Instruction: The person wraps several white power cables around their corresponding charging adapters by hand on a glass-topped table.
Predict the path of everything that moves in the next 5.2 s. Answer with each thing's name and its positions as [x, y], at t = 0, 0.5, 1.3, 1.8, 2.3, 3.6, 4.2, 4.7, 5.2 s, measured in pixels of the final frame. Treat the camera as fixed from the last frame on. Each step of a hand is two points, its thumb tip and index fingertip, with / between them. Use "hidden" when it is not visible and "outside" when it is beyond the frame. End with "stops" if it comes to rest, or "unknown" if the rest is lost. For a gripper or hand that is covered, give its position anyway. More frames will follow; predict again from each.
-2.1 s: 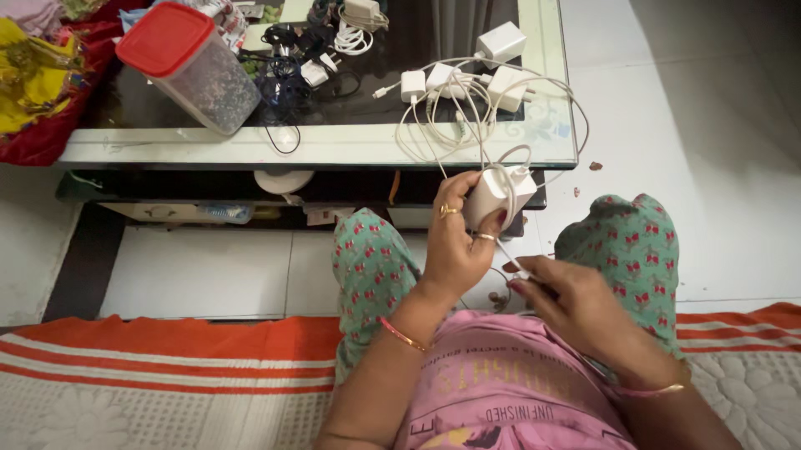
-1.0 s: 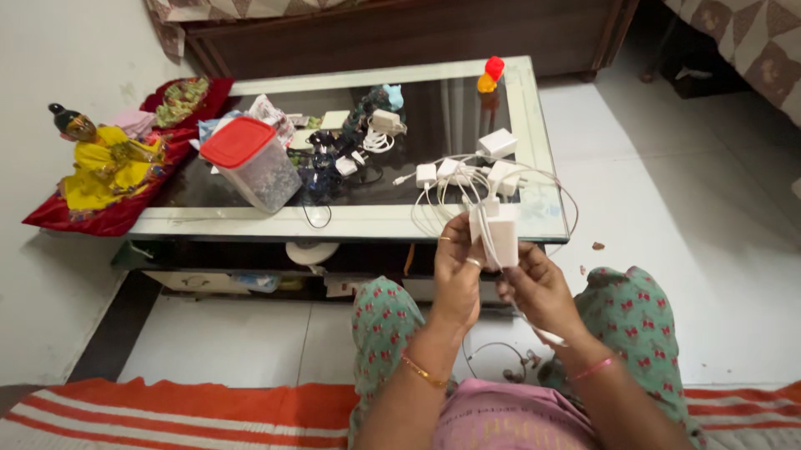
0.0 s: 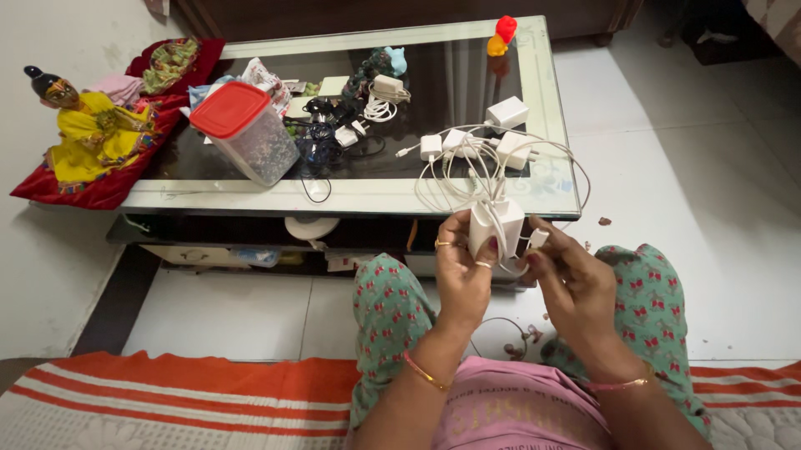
white charger with cable: [497, 229] [502, 236] [506, 238] [470, 257] [373, 279] [338, 183] [328, 173] [354, 156] [354, 156]
square off-white charger with cable: [514, 150] [514, 150] [514, 150] [514, 150] [514, 150] [514, 150] [514, 150] [502, 168] [513, 181]
small white charger with cable: [431, 148] [431, 148] [431, 148] [431, 148] [431, 148] [431, 148] [431, 148] [422, 99] [424, 119]
left hand: [495, 240]/[474, 214] [499, 245]/[483, 219] [507, 255]/[491, 221] [499, 262]/[476, 232] [423, 263]/[404, 244] [361, 207]/[348, 202] [368, 209]/[333, 200] [471, 185]/[466, 192] [455, 186]/[445, 194]
right hand: [531, 258]/[535, 223] [526, 253]/[526, 233] [528, 254]/[532, 249] [512, 258]/[530, 245] [432, 281]/[436, 253] [360, 207]/[366, 188] [466, 191]/[458, 185] [491, 192]/[495, 180] [571, 164]/[571, 164]

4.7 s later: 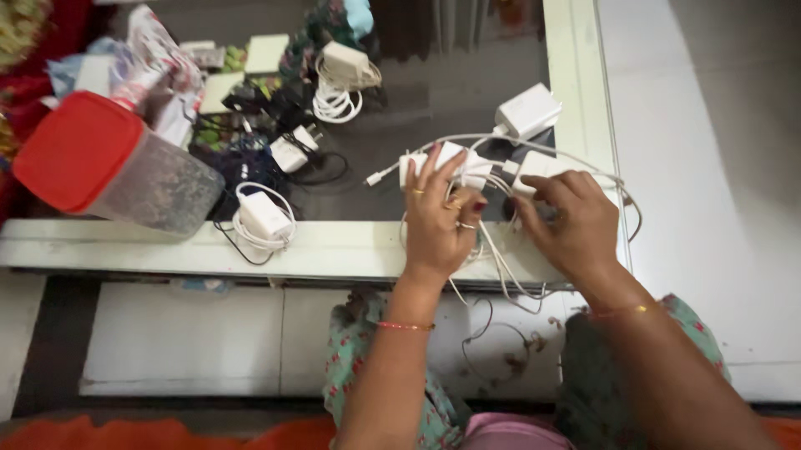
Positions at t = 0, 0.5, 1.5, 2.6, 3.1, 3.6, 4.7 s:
large white charger with cable: [528, 111] [528, 111] [528, 111] [528, 111] [528, 111] [505, 142] [511, 136]
square off-white charger with cable: [541, 174] [552, 185] [552, 185] [547, 194] [546, 189] [535, 185] [561, 196]
small white charger with cable: [413, 169] [427, 172] hidden hidden [434, 177] stops
left hand: [489, 200]/[480, 202] [463, 190]/[447, 197] [477, 198]/[475, 187] [459, 191]/[459, 177] [471, 206]/[491, 205] [437, 183]/[440, 172] [441, 175]/[445, 145]
right hand: [517, 202]/[525, 185] [646, 153]/[646, 154] [699, 160]/[700, 142] [528, 214]/[563, 164] [533, 212]/[570, 162] [551, 210]/[565, 181] [530, 273]/[540, 262]

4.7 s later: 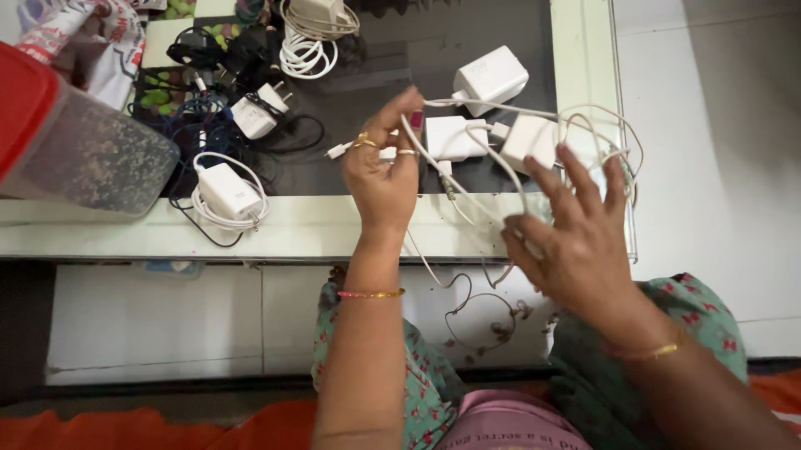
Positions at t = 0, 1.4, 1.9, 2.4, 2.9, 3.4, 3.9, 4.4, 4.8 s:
large white charger with cable: [491, 80] [507, 63] [507, 63] [507, 63] [507, 63] [507, 63] [495, 72] [506, 75] [516, 67]
left hand: [408, 129]/[412, 92] [531, 217]/[500, 147] [518, 188]/[507, 147] [466, 151]/[462, 104] [410, 151]/[415, 135] [354, 151]/[371, 132] [509, 227]/[492, 151] [433, 166]/[465, 161] [281, 179]/[344, 157]
right hand: [507, 237]/[519, 225] [729, 131]/[738, 118] [565, 201]/[561, 190] [590, 262]/[599, 253] [514, 207]/[521, 170] [501, 170]/[499, 139] [671, 192]/[651, 169] [538, 203]/[553, 142] [565, 128]/[566, 123]

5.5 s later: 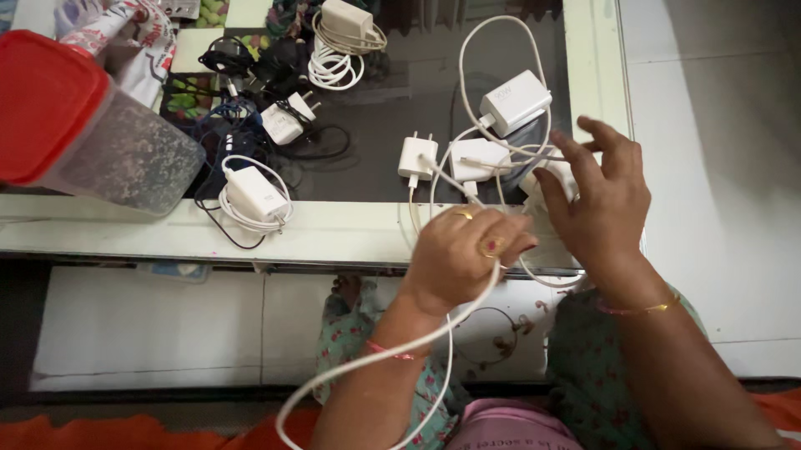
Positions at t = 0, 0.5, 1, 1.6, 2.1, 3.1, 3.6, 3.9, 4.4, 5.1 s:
large white charger with cable: [514, 103] [516, 94] [513, 100] [510, 106] [512, 115] [497, 345] [580, 409] outside outside [575, 416]
small white charger with cable: [418, 157] [418, 157] [418, 157] [411, 150] [434, 146] stops
left hand: [534, 241]/[519, 221] [559, 237]/[572, 218] [457, 183]/[448, 148] [447, 178]/[457, 137] [473, 196]/[474, 154] [521, 396]/[488, 330] [577, 427]/[550, 352] outside/[630, 425] outside/[606, 417] [575, 435]/[539, 382]
right hand: [545, 170]/[555, 134] [570, 188]/[567, 175] [594, 185]/[568, 173] [529, 151]/[535, 113] [505, 145]/[522, 73] [519, 446]/[501, 400] outside outside [651, 408]/[634, 387] outside

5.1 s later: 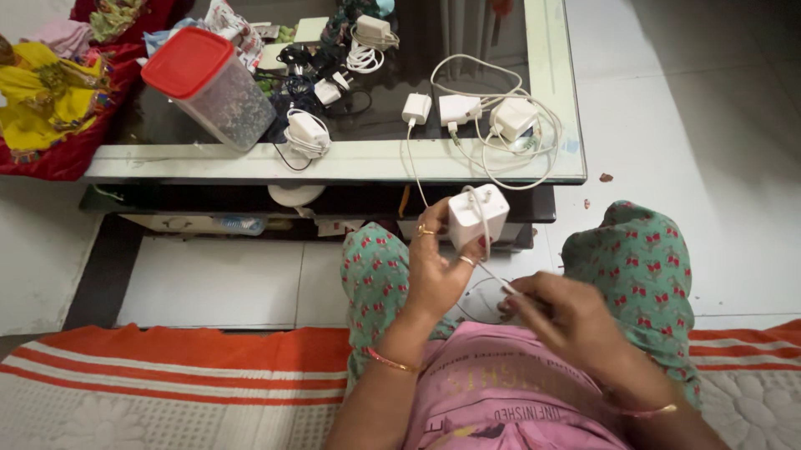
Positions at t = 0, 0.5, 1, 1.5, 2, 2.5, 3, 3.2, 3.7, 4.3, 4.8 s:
large white charger with cable: [477, 217] [524, 285] [510, 278] [451, 225] [491, 243] [518, 292] [466, 234] [461, 229] [475, 242] [513, 295] [494, 285]
left hand: [484, 240]/[456, 201] [516, 311]/[524, 255] [496, 295]/[504, 248] [466, 243]/[441, 212] [486, 266]/[472, 216] [499, 310]/[511, 258] [475, 254]/[453, 218] [475, 249]/[445, 218] [475, 264]/[456, 223] [490, 308]/[505, 265] [471, 280]/[495, 258]
right hand: [513, 301]/[511, 288] [553, 287]/[569, 265] [533, 243]/[523, 243] [488, 311]/[474, 284] [537, 299]/[531, 283] [553, 247]/[552, 242] [493, 295]/[480, 288] [482, 315]/[468, 284] [536, 315]/[529, 305] [561, 267]/[552, 261] [537, 287]/[526, 276]

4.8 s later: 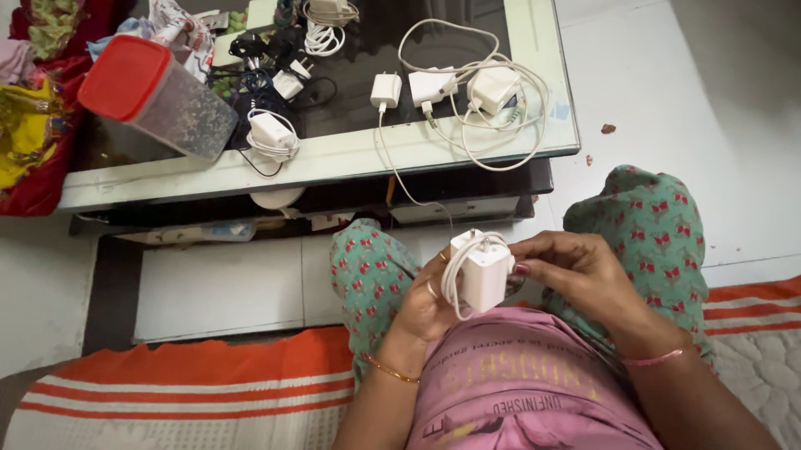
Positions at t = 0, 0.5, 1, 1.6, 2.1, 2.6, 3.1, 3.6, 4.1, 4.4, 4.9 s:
large white charger with cable: [479, 270] [493, 278] [467, 262] [479, 269] [455, 259] [228, 369] [184, 440] [280, 160] [332, 23] [338, 36] [332, 27]
left hand: [453, 268]/[478, 240] [471, 277]/[488, 247] [448, 252]/[461, 238] [460, 260]/[470, 244] [452, 258]/[440, 231] [253, 356]/[218, 352] [195, 429]/[164, 438] [296, 160]/[265, 138] [340, 32]/[313, 9] [347, 45]/[331, 23] [396, 70]/[390, 63]
right hand: [525, 267]/[513, 255] [509, 268]/[505, 251] [500, 255]/[484, 238] [497, 252]/[497, 241] [477, 266]/[467, 232] [386, 329]/[364, 307] [346, 362]/[329, 350] [405, 259]/[395, 254] [419, 264]/[408, 255] [424, 257]/[413, 250] [495, 175]/[489, 171]

